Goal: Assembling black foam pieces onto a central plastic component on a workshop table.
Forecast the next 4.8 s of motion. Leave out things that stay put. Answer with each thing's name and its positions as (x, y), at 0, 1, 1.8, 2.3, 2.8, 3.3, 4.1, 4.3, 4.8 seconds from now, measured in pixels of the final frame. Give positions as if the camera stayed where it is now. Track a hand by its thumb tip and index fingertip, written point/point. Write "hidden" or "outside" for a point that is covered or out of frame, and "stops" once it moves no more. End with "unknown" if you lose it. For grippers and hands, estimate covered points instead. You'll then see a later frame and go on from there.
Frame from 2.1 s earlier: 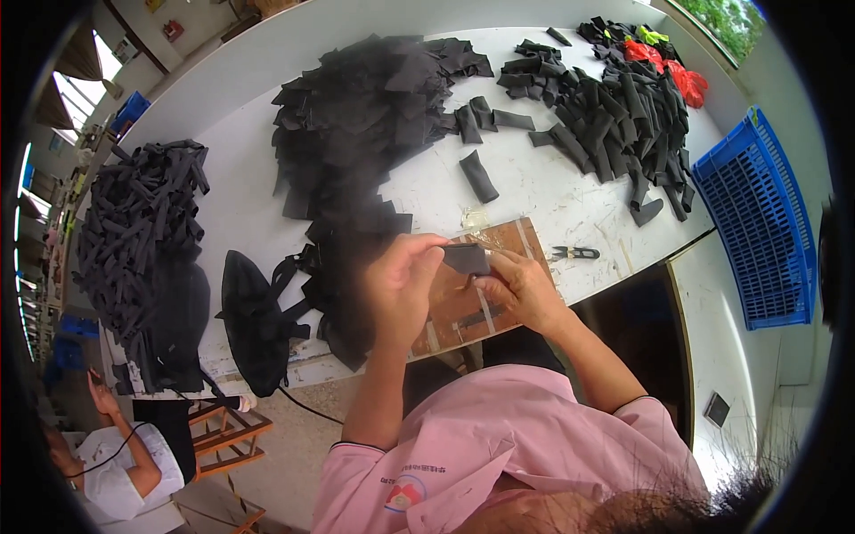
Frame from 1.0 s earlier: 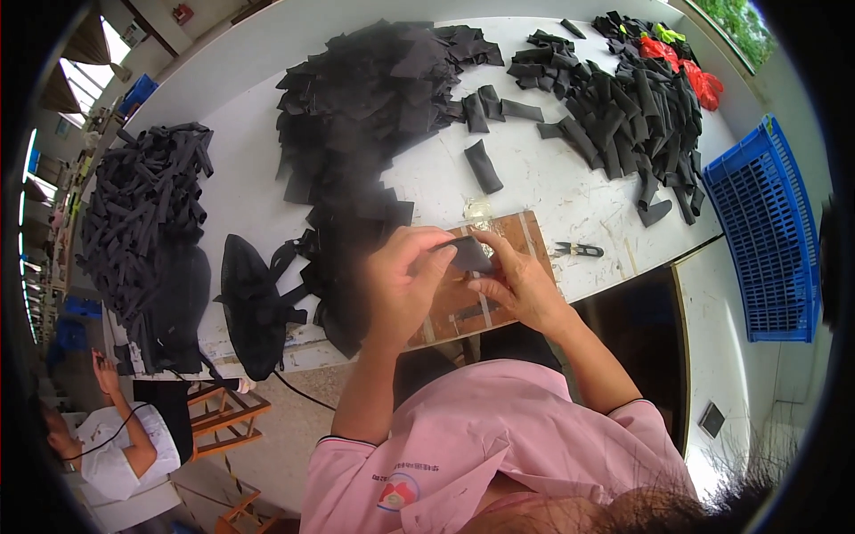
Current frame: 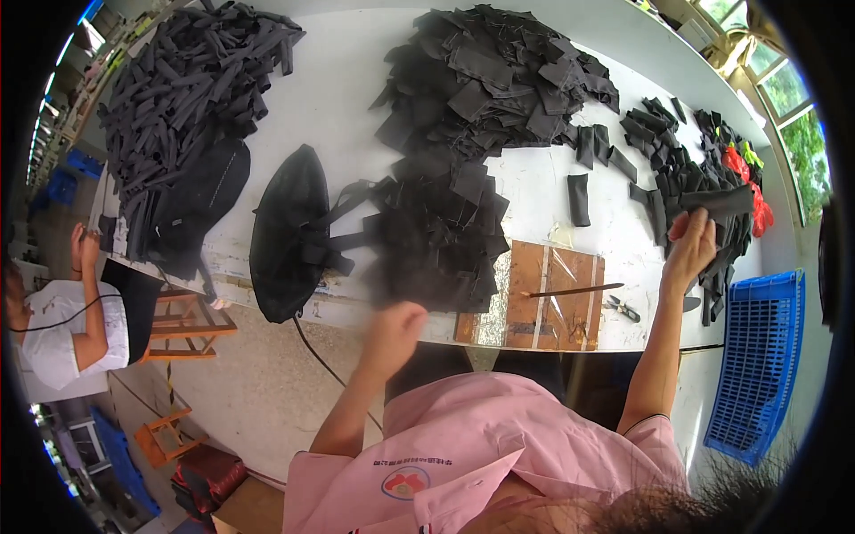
left hand: (422, 319)/(421, 316) (369, 292)/(353, 277) (366, 276)/(357, 263) (364, 267)/(354, 258) (364, 259)/(352, 251) (362, 256)/(349, 248) (360, 255)/(348, 247) (349, 279)/(343, 271) (439, 338)/(430, 320)
right hand: (699, 211)/(685, 215) (615, 311)/(618, 309) (612, 302)/(613, 301) (605, 294)/(605, 294) (603, 292)/(603, 293) (603, 290)/(602, 292) (604, 287)/(605, 287) stops

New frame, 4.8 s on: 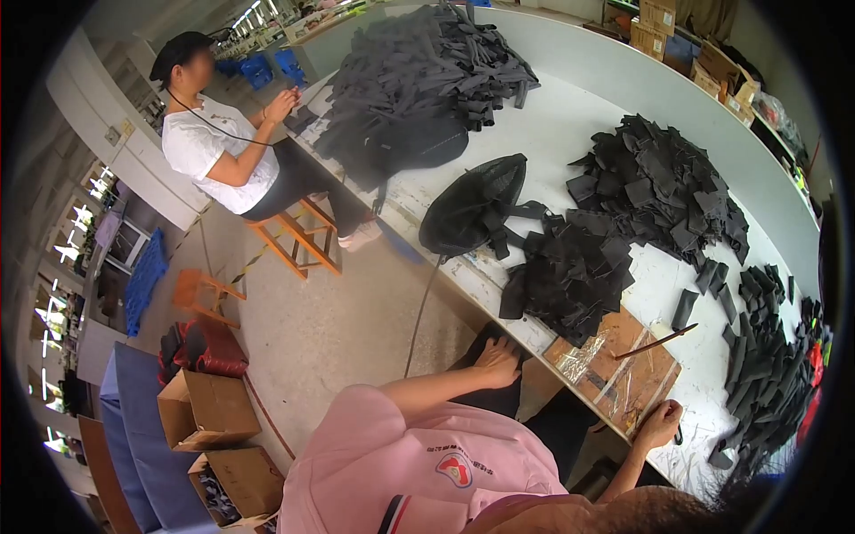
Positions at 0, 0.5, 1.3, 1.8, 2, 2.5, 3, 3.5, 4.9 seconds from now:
left hand: (514, 371)/(517, 352) (534, 345)/(541, 334) (539, 349)/(541, 338) unknown

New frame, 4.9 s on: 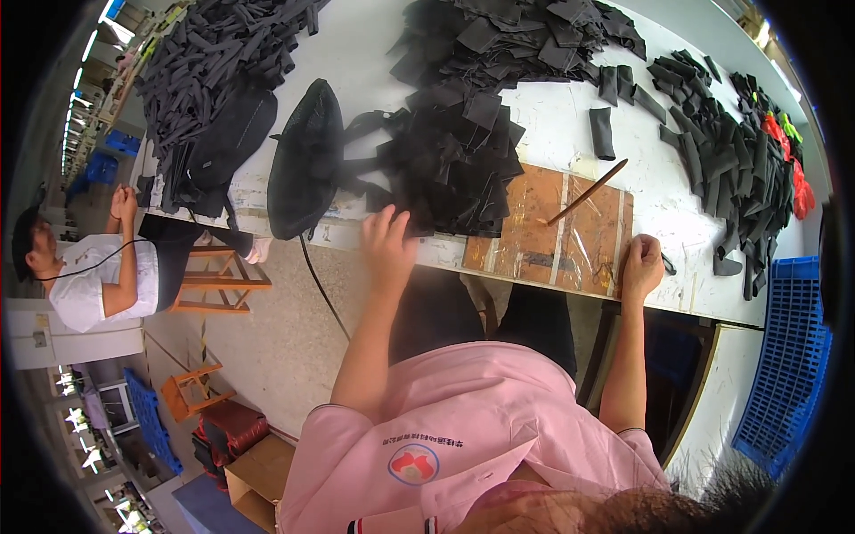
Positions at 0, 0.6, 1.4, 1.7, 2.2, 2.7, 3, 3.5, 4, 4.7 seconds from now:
bunch of flat black fabric pieces: (407, 216) (404, 173) (411, 148) (384, 136) (507, 156) (515, 189) hidden hidden hidden hidden
left hand: (408, 240)/(405, 216) (407, 173)/(400, 165) (393, 142)/(392, 126) (374, 132)/(371, 117) (506, 172)/(508, 148) (539, 225)/(525, 173) (544, 220)/(531, 170) (544, 217)/(534, 172) (537, 211)/(534, 174) (533, 208)/(532, 173)

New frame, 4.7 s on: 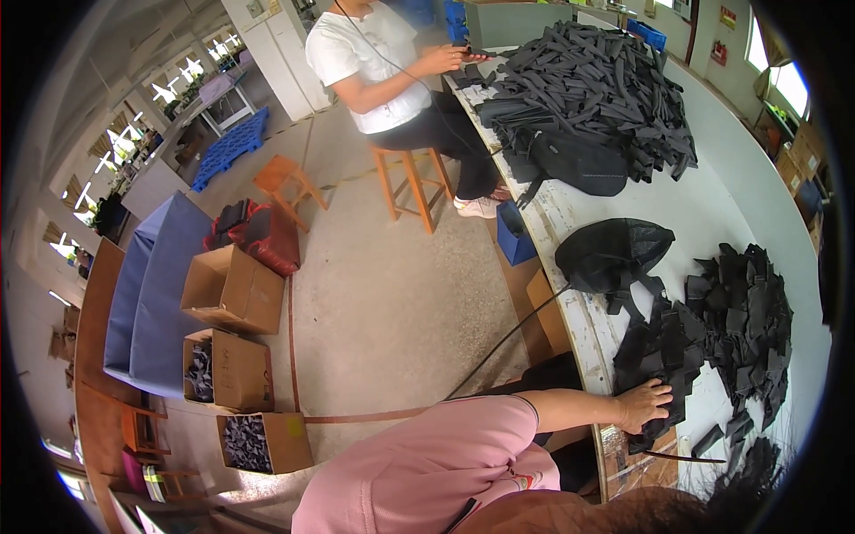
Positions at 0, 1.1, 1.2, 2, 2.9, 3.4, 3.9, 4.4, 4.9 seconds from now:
black fabric sleeve: hidden hidden hidden hidden hidden hidden hidden (679, 411) (644, 418)
left hand: (639, 432)/(663, 417) (638, 433)/(661, 417) (638, 434)/(661, 418) (636, 432)/(660, 418) (634, 430)/(660, 416) (644, 433)/(663, 414) (650, 427)/(661, 417) (674, 416)/(687, 406) (647, 416)/(647, 409)

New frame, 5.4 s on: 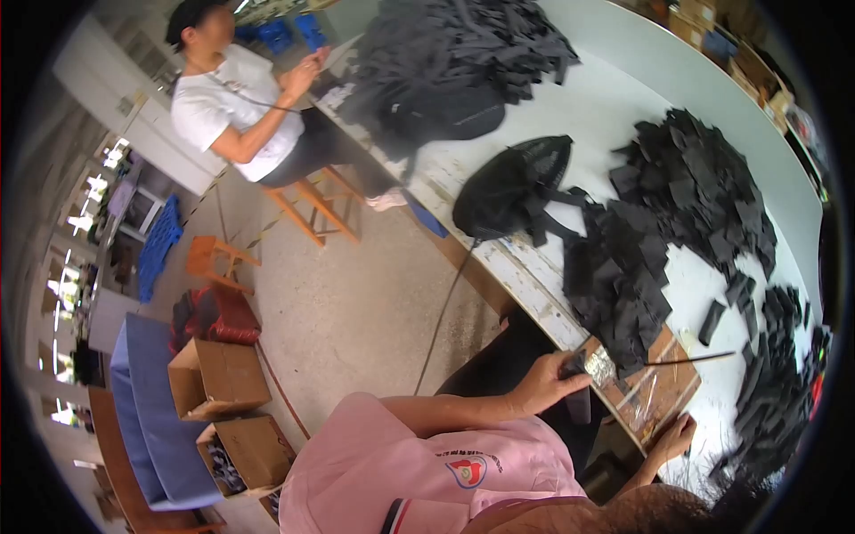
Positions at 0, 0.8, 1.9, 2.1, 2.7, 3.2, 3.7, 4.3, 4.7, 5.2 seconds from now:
black fabric sleeve: (576, 387) (571, 399) (592, 406) (591, 403) (587, 411) (586, 406) (590, 377) (585, 387) (584, 372) (593, 377)
left hand: (588, 378)/(589, 369) (559, 404)/(565, 396) (564, 392)/(574, 388) (566, 391)/(573, 388) (579, 404)/(577, 404) (578, 392)/(576, 394) (586, 392)/(583, 389) (578, 393)/(573, 389) (585, 391)/(581, 382) (582, 398)/(589, 382)
right hand: (687, 414)/(684, 416) (596, 393)/(596, 395) (635, 385)/(622, 393) (632, 380)/(620, 387) (622, 380)/(611, 389) (612, 378)/(602, 387) (583, 402)/(586, 404) (586, 397)/(587, 402) (587, 394)/(591, 394) (591, 394)/(588, 394)

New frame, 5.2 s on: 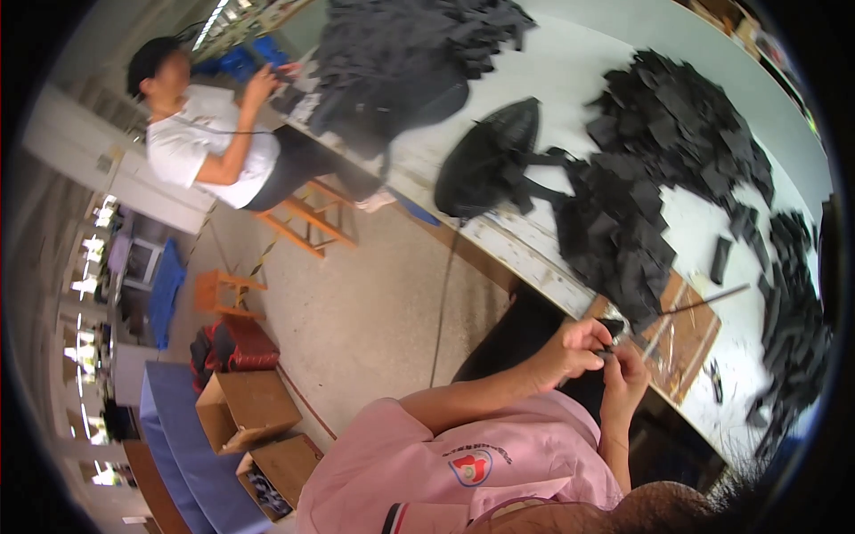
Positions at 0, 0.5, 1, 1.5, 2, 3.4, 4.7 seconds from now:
black fabric sleeve: (608, 336) (617, 327) (614, 334) (616, 360) (622, 361) (589, 400) (595, 417)
left hand: (599, 360)/(604, 342) (599, 332)/(604, 325) (602, 343)/(605, 327) (608, 373)/(632, 345) (619, 353)/(624, 347) (580, 397)/(618, 378) (590, 421)/(619, 412)
right hand: (609, 355)/(606, 356) (618, 340)/(613, 346) (619, 345)/(614, 351) (632, 347)/(624, 347) (636, 354)/(632, 356) (611, 374)/(607, 379) (598, 377)/(599, 385)

